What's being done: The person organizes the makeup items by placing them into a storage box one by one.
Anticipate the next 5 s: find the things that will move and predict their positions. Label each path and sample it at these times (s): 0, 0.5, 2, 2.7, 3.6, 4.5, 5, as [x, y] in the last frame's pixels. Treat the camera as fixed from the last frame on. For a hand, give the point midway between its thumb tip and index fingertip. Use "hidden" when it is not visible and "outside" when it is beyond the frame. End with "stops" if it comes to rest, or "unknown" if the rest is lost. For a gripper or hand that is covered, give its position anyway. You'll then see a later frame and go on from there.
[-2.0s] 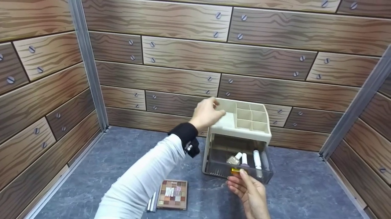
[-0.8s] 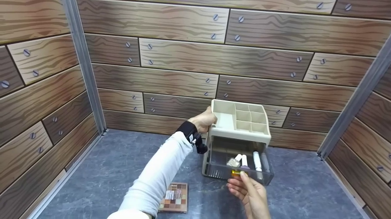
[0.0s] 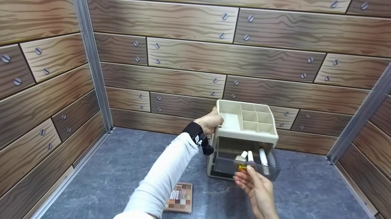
smoky transparent drawer with gold handle: [246, 163] [245, 160] [244, 146] stops
smoky transparent drawer with gold handle: hidden hidden [237, 160] [237, 160] [240, 160] [241, 167] [242, 169]
right hand: [249, 169] [248, 165] [246, 146] [243, 152] [241, 159] [242, 169] [242, 176]

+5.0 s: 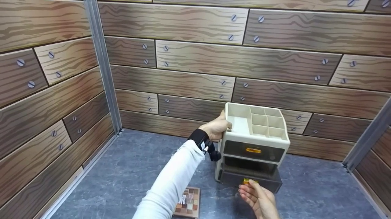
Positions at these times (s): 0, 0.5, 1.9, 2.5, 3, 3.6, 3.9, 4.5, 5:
smoky transparent drawer with gold handle: [251, 175] [253, 180] [253, 185] stops
red makeup pencil with silver cap: hidden hidden [164, 198] [164, 198] [163, 197] [162, 196] [162, 196] [160, 196] [172, 189]
left hand: [236, 122] [235, 122] [225, 126] [198, 169] [176, 191] [172, 193] [169, 195] [166, 195] [180, 188]
right hand: [251, 182] [253, 188] [252, 196] stops

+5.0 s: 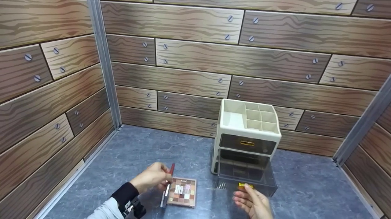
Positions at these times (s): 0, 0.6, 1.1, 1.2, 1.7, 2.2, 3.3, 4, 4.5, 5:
red makeup pencil with silver cap: [170, 179] [181, 172] [197, 167] [201, 165] [215, 163] [226, 161] [237, 165] [242, 167] [245, 167] [264, 178]
left hand: [178, 178] [189, 171] [204, 166] [208, 165] [222, 163] [231, 161] [243, 164] [248, 168] [251, 169] [251, 166]

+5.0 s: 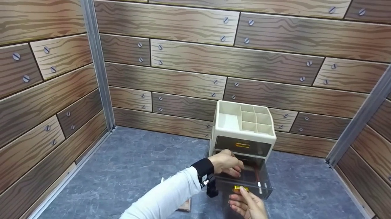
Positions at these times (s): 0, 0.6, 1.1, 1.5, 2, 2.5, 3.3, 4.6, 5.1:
white makeup pencil: [159, 195] [159, 195] [159, 195] [159, 195] [159, 195] [159, 195] [159, 194] [161, 182] [170, 177]
left hand: [247, 168] [237, 156] [214, 153] [195, 161] [182, 174] [172, 181] [164, 190] [169, 179] [178, 173]

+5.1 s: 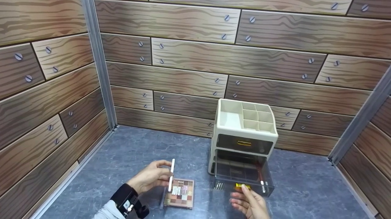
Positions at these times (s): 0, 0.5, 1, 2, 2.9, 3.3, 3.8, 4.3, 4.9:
white makeup pencil: [172, 175] [183, 170] [202, 166] [225, 165] [237, 167] [243, 168] [245, 168] [247, 169] [257, 176]
left hand: [180, 171] [191, 166] [209, 165] [232, 165] [244, 168] [248, 170] [249, 170] [252, 171] [249, 167]

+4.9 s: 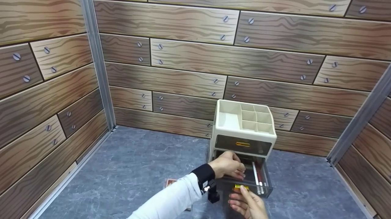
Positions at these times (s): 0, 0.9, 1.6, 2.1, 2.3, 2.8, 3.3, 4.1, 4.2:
lavender makeup pencil: hidden hidden [162, 195] [162, 194] [162, 193] [160, 193] [171, 181] [201, 170] [205, 169]
left hand: [248, 168] [205, 161] [172, 187] [170, 190] [168, 191] [166, 190] [178, 180] [206, 170] [210, 169]

